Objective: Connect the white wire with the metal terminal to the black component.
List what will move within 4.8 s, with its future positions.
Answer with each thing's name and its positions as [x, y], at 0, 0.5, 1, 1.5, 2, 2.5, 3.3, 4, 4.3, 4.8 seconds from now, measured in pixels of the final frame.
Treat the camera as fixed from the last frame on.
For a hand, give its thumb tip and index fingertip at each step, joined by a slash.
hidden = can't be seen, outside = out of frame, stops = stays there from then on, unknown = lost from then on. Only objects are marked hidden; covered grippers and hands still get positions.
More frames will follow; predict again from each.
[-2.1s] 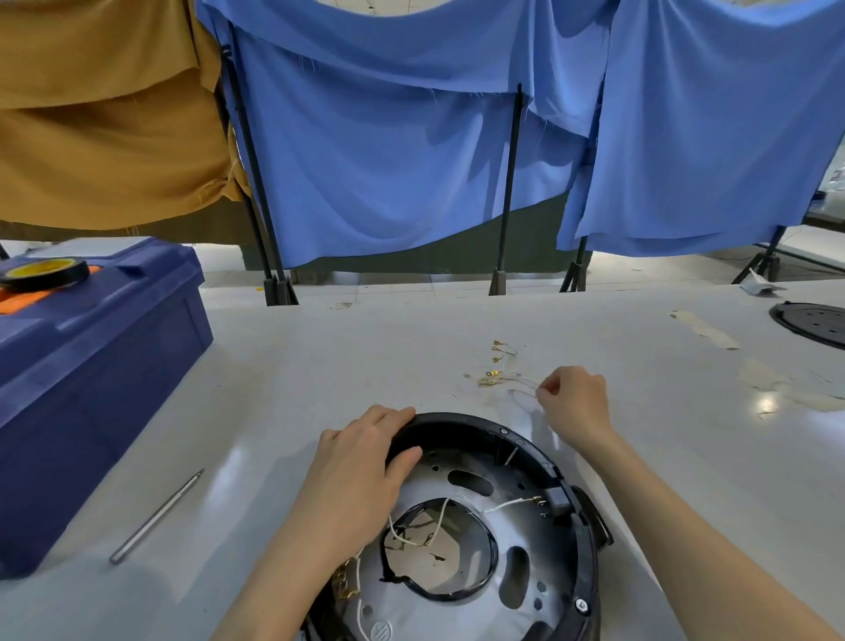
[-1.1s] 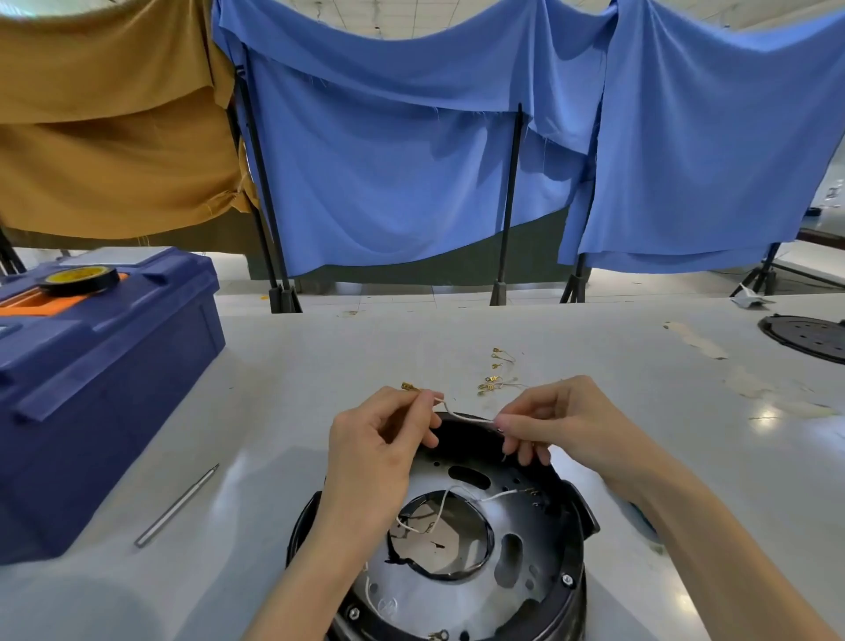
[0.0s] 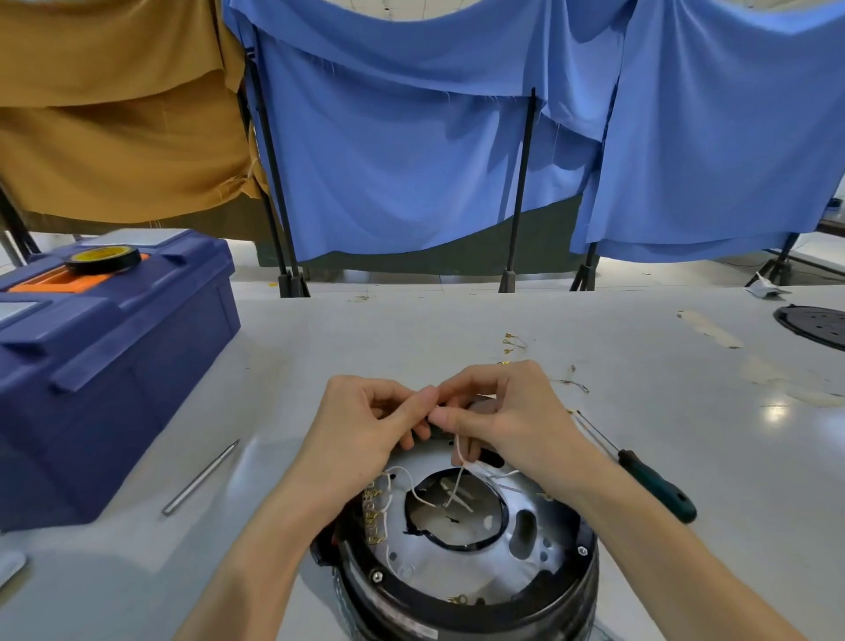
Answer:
white wire with brass terminals: [459, 452] [444, 480] [418, 497] [431, 458] [435, 456] [430, 449] [427, 415] [436, 438] [415, 461] [405, 462]
left hand: [436, 386]/[438, 419] [358, 407]/[361, 424] [354, 431]/[342, 473] [404, 451]/[403, 447] [389, 423]/[394, 436] [384, 419]/[391, 430] [369, 415]/[385, 420] [330, 413]/[341, 427] [350, 431]/[347, 473] [349, 436]/[346, 484]
right hand: [430, 413]/[434, 406] [408, 454]/[414, 458] [394, 468]/[400, 473] [397, 447]/[402, 443] [399, 460]/[410, 441] [418, 435]/[415, 443] [438, 425]/[426, 410] [398, 452]/[404, 450] [388, 471]/[391, 469] [385, 472]/[383, 471]

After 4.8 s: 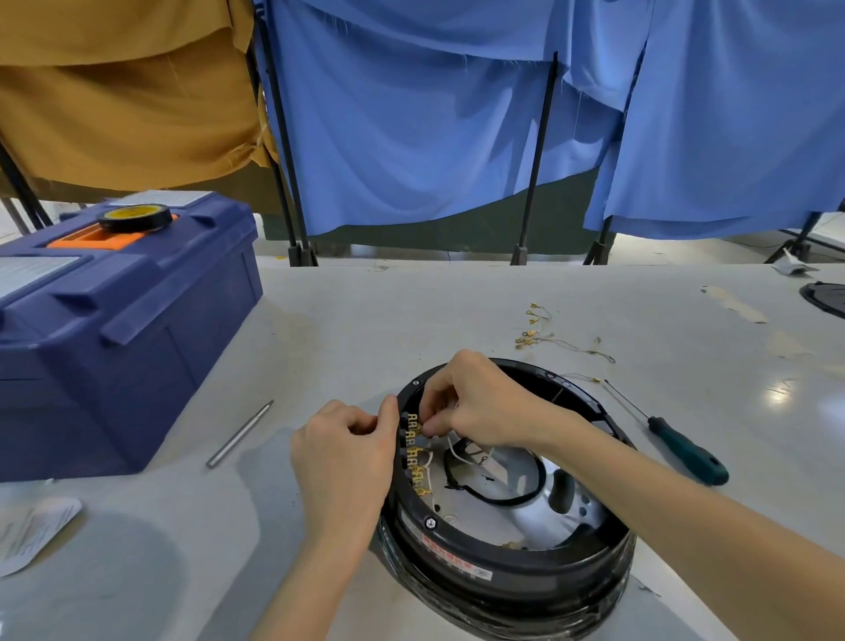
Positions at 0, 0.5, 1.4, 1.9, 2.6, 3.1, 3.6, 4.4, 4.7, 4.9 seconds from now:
white wire with brass terminals: [446, 420] [449, 419] [440, 412] [481, 390] stops
white wire with brass terminals: [581, 375] [581, 375] [581, 375] [573, 376] [565, 377] [559, 321] [491, 363] [504, 425] [540, 429] [564, 434]
left hand: [390, 395]/[391, 439] [389, 395]/[390, 441] [387, 392]/[384, 443] [421, 384]/[422, 372] [421, 395]/[426, 374] [448, 372]/[452, 343] [449, 354]/[451, 354] [514, 402]/[517, 413] [569, 427]/[565, 434] [581, 422]/[575, 431]
right hand: [424, 430]/[423, 430] [428, 426]/[427, 426] [424, 427]/[423, 425] [505, 332]/[497, 332] [572, 379]/[560, 380] [541, 322]/[539, 312] [501, 360]/[486, 372] [547, 349]/[540, 351] [547, 366]/[538, 369] [549, 365]/[541, 370]

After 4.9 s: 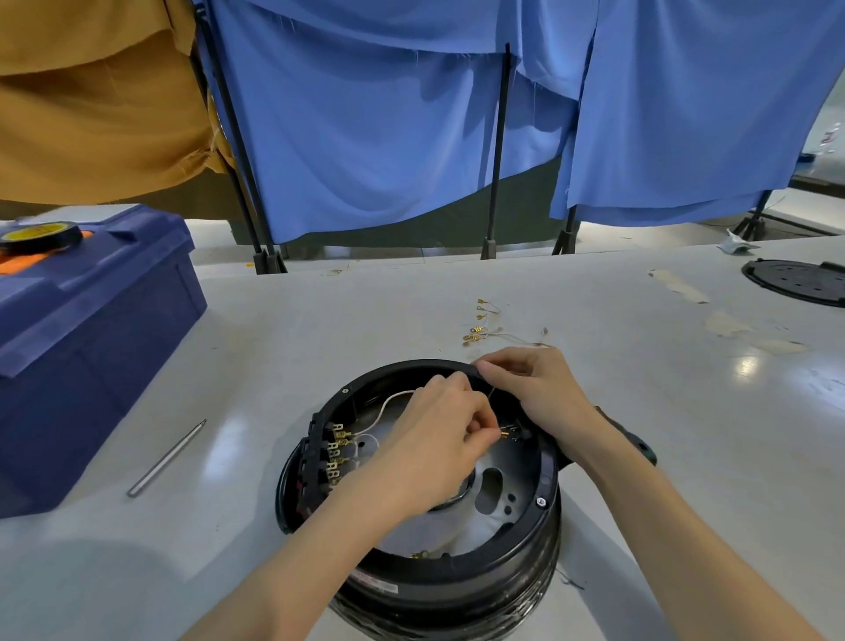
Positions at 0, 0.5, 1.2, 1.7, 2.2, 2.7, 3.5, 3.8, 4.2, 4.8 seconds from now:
white wire with brass terminals: [486, 434] [492, 432] [496, 432] [497, 432] [498, 431] [503, 431] [488, 437] stops
white wire with brass terminals: hidden hidden hidden hidden hidden hidden hidden [522, 334] [539, 339] [438, 363]
left hand: [503, 419]/[500, 428] [506, 417]/[503, 425] [502, 418]/[502, 426] [503, 421]/[500, 428] [504, 424]/[501, 430] [508, 417]/[505, 423] [410, 362]/[411, 351] [376, 372]/[384, 347] [374, 370]/[384, 348] [438, 377]/[448, 330]
right hand: [479, 363]/[471, 368] [478, 364]/[473, 369] [477, 363]/[472, 368] [478, 364]/[472, 369] [480, 366]/[473, 371] [480, 365]/[473, 369] [503, 357]/[495, 364] [527, 337]/[514, 331] [554, 349]/[543, 348] [452, 380]/[436, 355]

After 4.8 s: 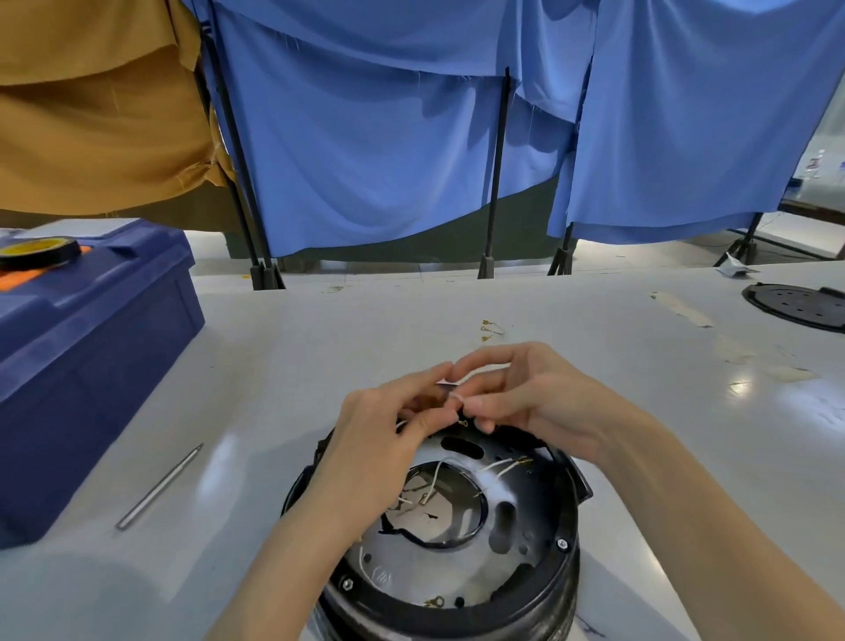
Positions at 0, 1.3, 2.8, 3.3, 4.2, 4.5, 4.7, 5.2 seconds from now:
white wire with brass terminals: [452, 394] [472, 429] [519, 484] [510, 475] [488, 487] [475, 429] [460, 429] [435, 428]
left hand: [450, 409]/[462, 360] [481, 434]/[486, 425] [543, 479]/[539, 492] [528, 464]/[520, 462] [496, 471]/[505, 479] [471, 404]/[465, 408] [462, 409]/[459, 411] [428, 428]/[427, 391]
right hand: [466, 412]/[449, 385] [475, 417]/[479, 423] [510, 387]/[498, 403] [498, 405]/[502, 406] [502, 400]/[501, 406] [475, 404]/[471, 406] [462, 418]/[458, 407] [435, 427]/[423, 426]

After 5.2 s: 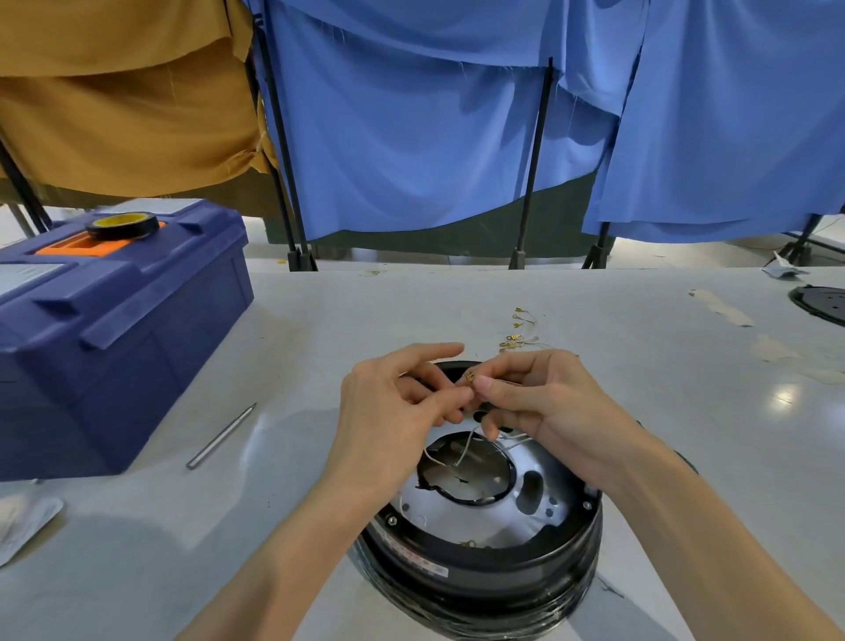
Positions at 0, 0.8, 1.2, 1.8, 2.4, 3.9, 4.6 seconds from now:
white wire with brass terminals: [473, 394] [429, 449] [412, 446] [409, 446] [409, 446] [417, 434] [417, 434]
left hand: [468, 391]/[469, 358] [371, 394]/[371, 404] [366, 406]/[357, 444] [364, 417]/[362, 451] [362, 417]/[360, 456] [416, 373]/[427, 353] [412, 376]/[427, 357]
right hand: [475, 390]/[462, 391] [420, 435]/[426, 442] [400, 445]/[403, 454] [397, 444]/[397, 452] [398, 445]/[397, 453] [565, 332]/[558, 328] [565, 354]/[564, 360]

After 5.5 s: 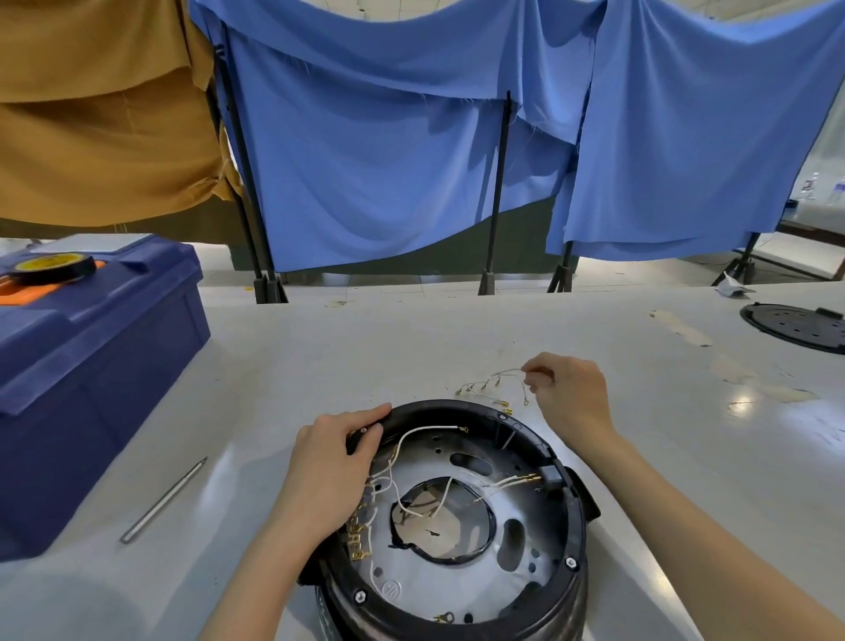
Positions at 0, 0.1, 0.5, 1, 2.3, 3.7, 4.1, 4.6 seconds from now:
white wire with brass terminals: [518, 370] [514, 368] [486, 387] [443, 396] [431, 400] [482, 486] [523, 511] [514, 495]
left hand: [375, 421]/[392, 398] [378, 420]/[393, 398] [424, 403]/[406, 353] [405, 395]/[405, 389] [409, 402]/[387, 383] [500, 481]/[501, 491] [540, 502]/[541, 511] [528, 483]/[530, 492]
right hand: [542, 376]/[524, 370] [532, 377]/[522, 371] [465, 402]/[463, 406] [475, 367]/[441, 394] [477, 377]/[467, 406] [511, 388]/[499, 402] [503, 411]/[492, 410] [505, 414]/[492, 410]

